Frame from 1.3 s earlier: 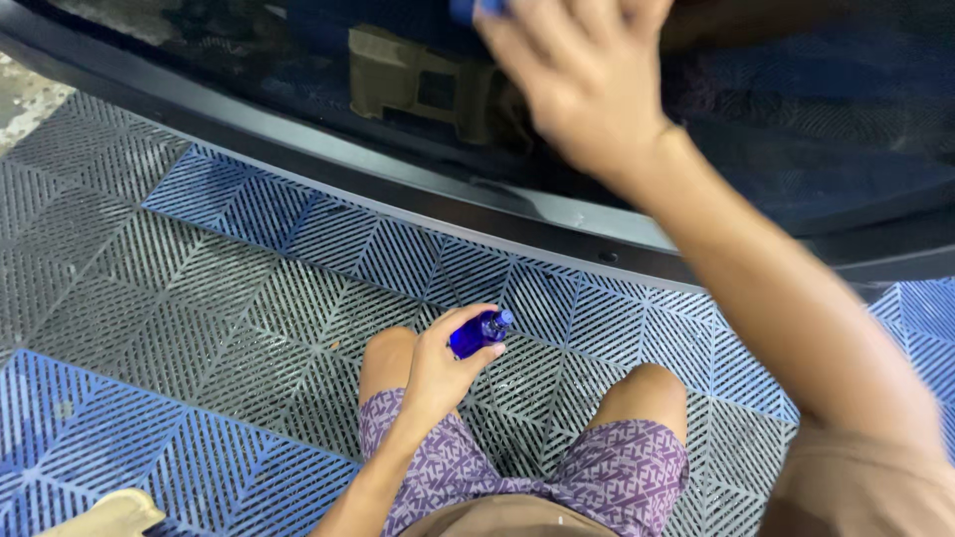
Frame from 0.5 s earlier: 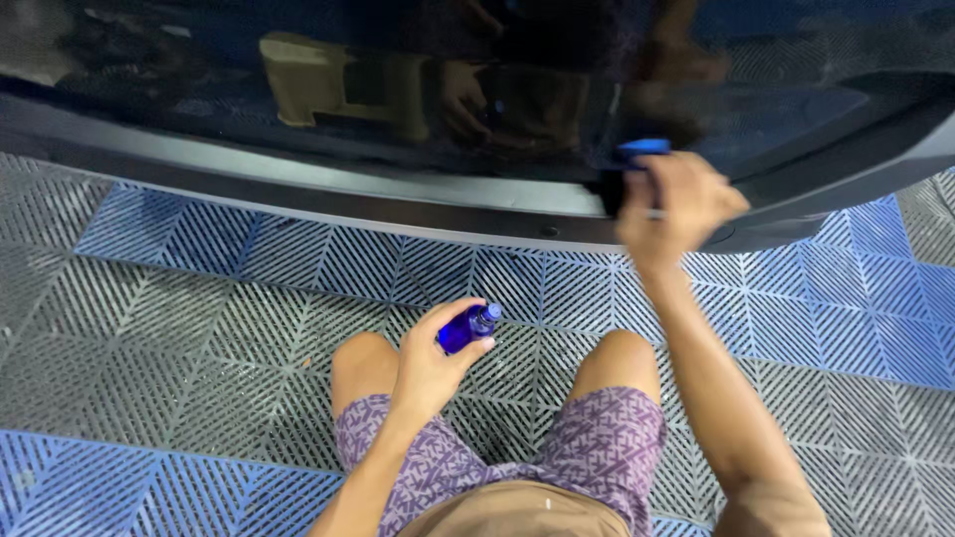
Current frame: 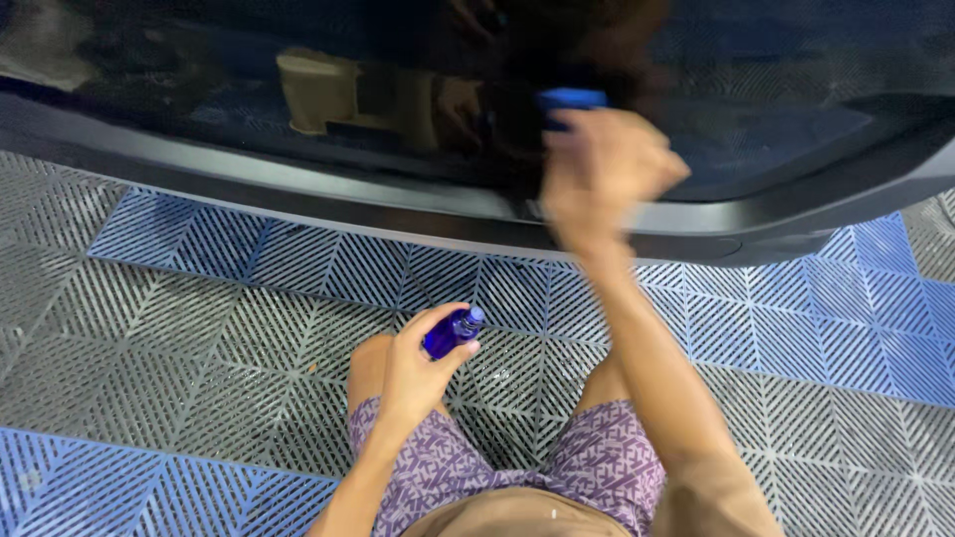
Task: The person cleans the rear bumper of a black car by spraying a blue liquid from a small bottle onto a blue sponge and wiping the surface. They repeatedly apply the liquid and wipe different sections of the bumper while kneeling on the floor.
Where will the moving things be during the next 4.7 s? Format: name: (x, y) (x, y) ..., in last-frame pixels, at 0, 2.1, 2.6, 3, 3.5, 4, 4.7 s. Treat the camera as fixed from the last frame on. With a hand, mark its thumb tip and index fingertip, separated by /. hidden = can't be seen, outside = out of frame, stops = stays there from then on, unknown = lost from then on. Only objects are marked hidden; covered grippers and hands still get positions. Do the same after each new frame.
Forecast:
small blue glass bottle: (451, 333) (474, 324) (487, 327) (485, 328) (502, 331) (485, 325) (354, 343)
blue cloth-wrapped applicator sponge: (571, 113) hidden hidden hidden (608, 110) (623, 154) (436, 315)
left hand: (475, 347)/(463, 308) (496, 341)/(490, 303) (507, 345)/(501, 308) (504, 346)/(501, 308) (522, 349)/(517, 311) (506, 343)/(498, 304) (386, 355)/(359, 305)

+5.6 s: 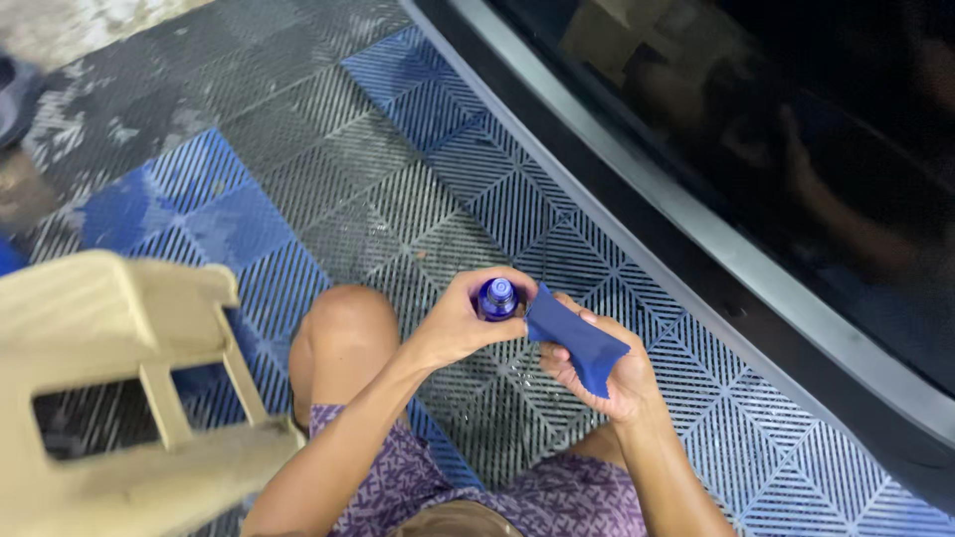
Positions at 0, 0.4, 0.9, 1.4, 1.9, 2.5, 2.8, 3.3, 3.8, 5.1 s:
small blue glass bottle: (497, 300) (508, 257) (513, 233) (526, 234) (521, 241) (518, 261) (519, 271) (527, 274) (532, 254) (518, 260)
blue cloth-wrapped applicator sponge: (575, 340) (578, 301) (581, 283) (591, 253) (579, 261) (574, 297) (577, 303) (575, 303) (567, 273) (559, 302)
left hand: (529, 332)/(535, 302) (532, 289)/(548, 259) (533, 270)/(555, 238) (553, 259)/(566, 230) (550, 265)/(560, 229) (536, 286)/(557, 260) (538, 297)/(560, 272) (542, 301)/(566, 277) (553, 277)/(577, 249) (546, 282)/(559, 276)
right hand: (587, 316)/(554, 305) (591, 281)/(563, 270) (593, 269)/(577, 261) (571, 287)/(559, 264) (552, 276)/(540, 273) (627, 286)/(620, 264) (622, 290)/(633, 271) (564, 311)/(590, 278) (572, 280)/(602, 263) (583, 305)/(573, 279)

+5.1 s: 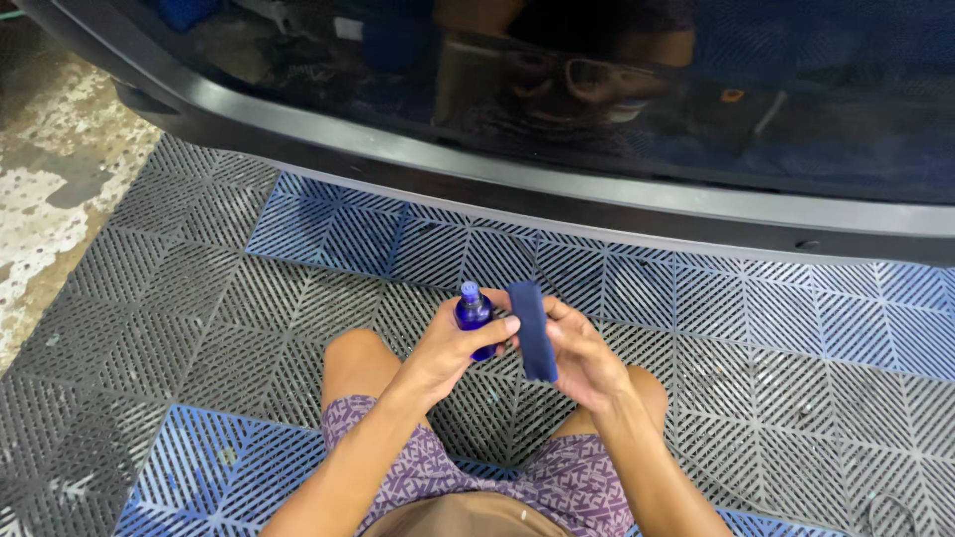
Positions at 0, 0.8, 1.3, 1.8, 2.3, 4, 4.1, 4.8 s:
small blue glass bottle: (475, 319) (489, 291) (483, 297) (486, 323) (486, 298) (392, 311) (394, 310) (412, 310)
blue cloth-wrapped applicator sponge: (531, 330) (523, 321) (519, 325) (527, 310) (565, 312) (426, 75) (432, 94) (499, 102)
left hand: (511, 323)/(516, 307) (474, 309)/(503, 267) (481, 319)/(505, 277) (471, 343)/(506, 301) (509, 321)/(500, 277) (418, 316)/(399, 287) (418, 316)/(400, 287) (438, 321)/(423, 291)
right hand: (552, 321)/(527, 302) (541, 319)/(534, 300) (538, 321)/(528, 305) (545, 307)/(531, 291) (585, 310)/(583, 289) (459, 100)/(424, 72) (463, 116)/(429, 90) (536, 120)/(502, 96)

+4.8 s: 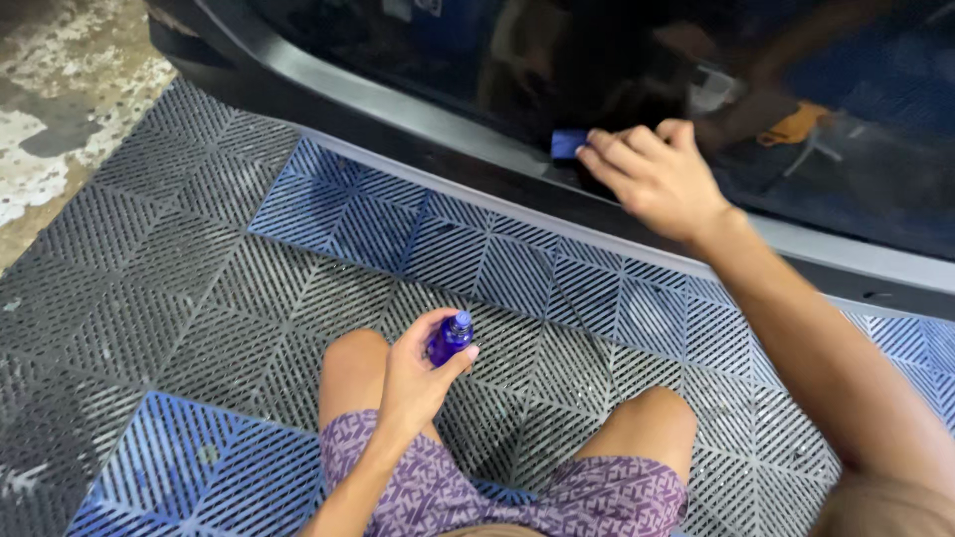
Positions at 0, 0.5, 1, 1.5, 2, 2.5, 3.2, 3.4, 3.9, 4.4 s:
small blue glass bottle: (449, 339) (476, 347) (493, 348) (501, 349) (507, 351) (509, 353) (495, 346) (459, 338) (445, 328) (475, 341)
blue cloth-wrapped applicator sponge: (579, 146) (627, 153) (777, 59) (822, 50) (798, 153) (795, 211) (942, 86) (682, 23) (820, 50) (810, 70)
left hand: (476, 353)/(462, 319) (503, 359)/(489, 324) (519, 363)/(506, 328) (525, 365)/(512, 329) (530, 368)/(518, 331) (533, 370)/(520, 333) (517, 362)/(505, 326) (481, 352)/(470, 318) (466, 341)/(451, 308) (497, 356)/(484, 323)
right hand: (614, 170)/(584, 142) (664, 174)/(640, 144) (786, 129)/(775, 103) (845, 133)/(831, 98) (823, 193)/(815, 182) (825, 235)/(797, 216) (903, 67)/(952, 68) outside (784, 19)/(817, 17) (783, 76)/(812, 68)

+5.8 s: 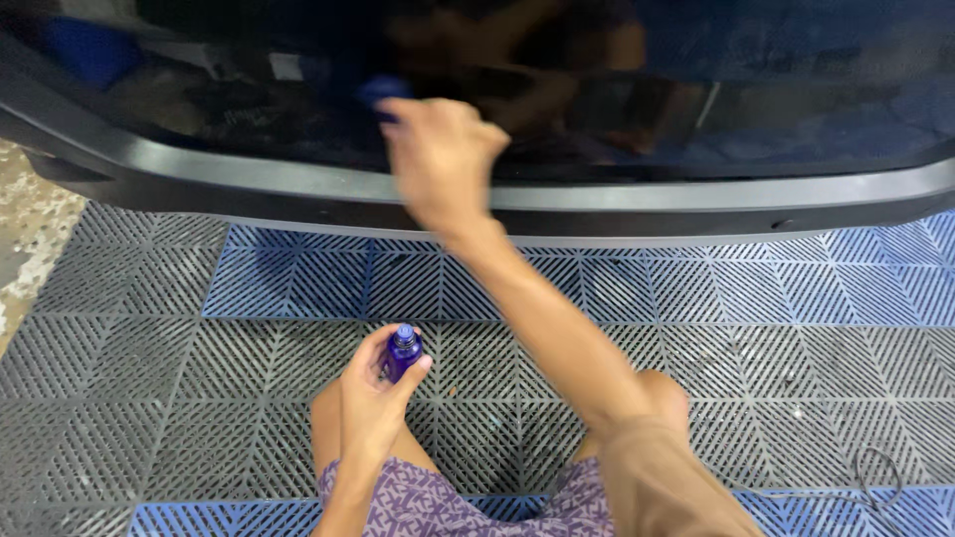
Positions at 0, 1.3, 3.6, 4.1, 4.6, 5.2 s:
small blue glass bottle: (401, 354) (407, 342) (429, 330) (448, 332) (429, 337) (437, 335)
blue cloth-wrapped applicator sponge: (386, 101) (656, 142) outside outside outside outside
left hand: (426, 360)/(405, 330) (432, 347)/(412, 319) (454, 335)/(433, 308) (474, 338)/(452, 309) (456, 339)/(432, 311) (462, 339)/(439, 313)
right hand: (401, 130)/(399, 106) (640, 151)/(657, 138) outside outside outside outside

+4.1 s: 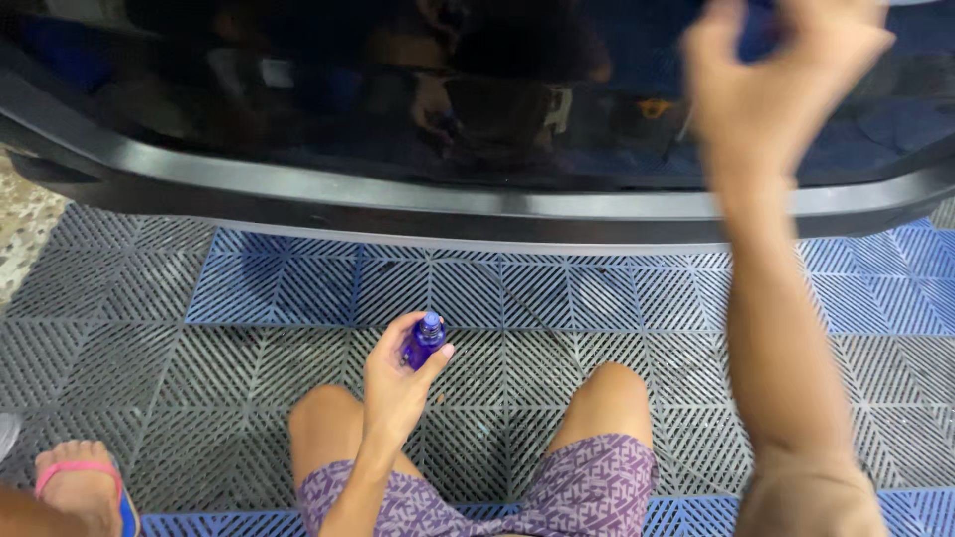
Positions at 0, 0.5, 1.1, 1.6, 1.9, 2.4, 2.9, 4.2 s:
small blue glass bottle: (424, 342) (405, 345) (413, 343) (351, 349) (356, 345) (370, 340) (360, 348) (387, 331)
blue cloth-wrapped applicator sponge: (758, 27) (560, 22) (616, 36) (397, 99) (301, 126) (700, 179) (329, 116) (777, 88)
left hand: (449, 349)/(430, 319) (431, 349)/(410, 319) (437, 349)/(417, 321) (377, 351)/(356, 326) (382, 348)/(360, 321) (396, 348)/(381, 319) (388, 355)/(369, 325) (413, 342)/(399, 311)
right hand: (733, 39)/(753, 12) (608, 34)/(614, 13) (617, 37)/(606, 23) (360, 49)/(338, 30) (336, 156)/(296, 126) (657, 180)/(680, 169) (358, 145)/(346, 125) (728, 88)/(759, 77)

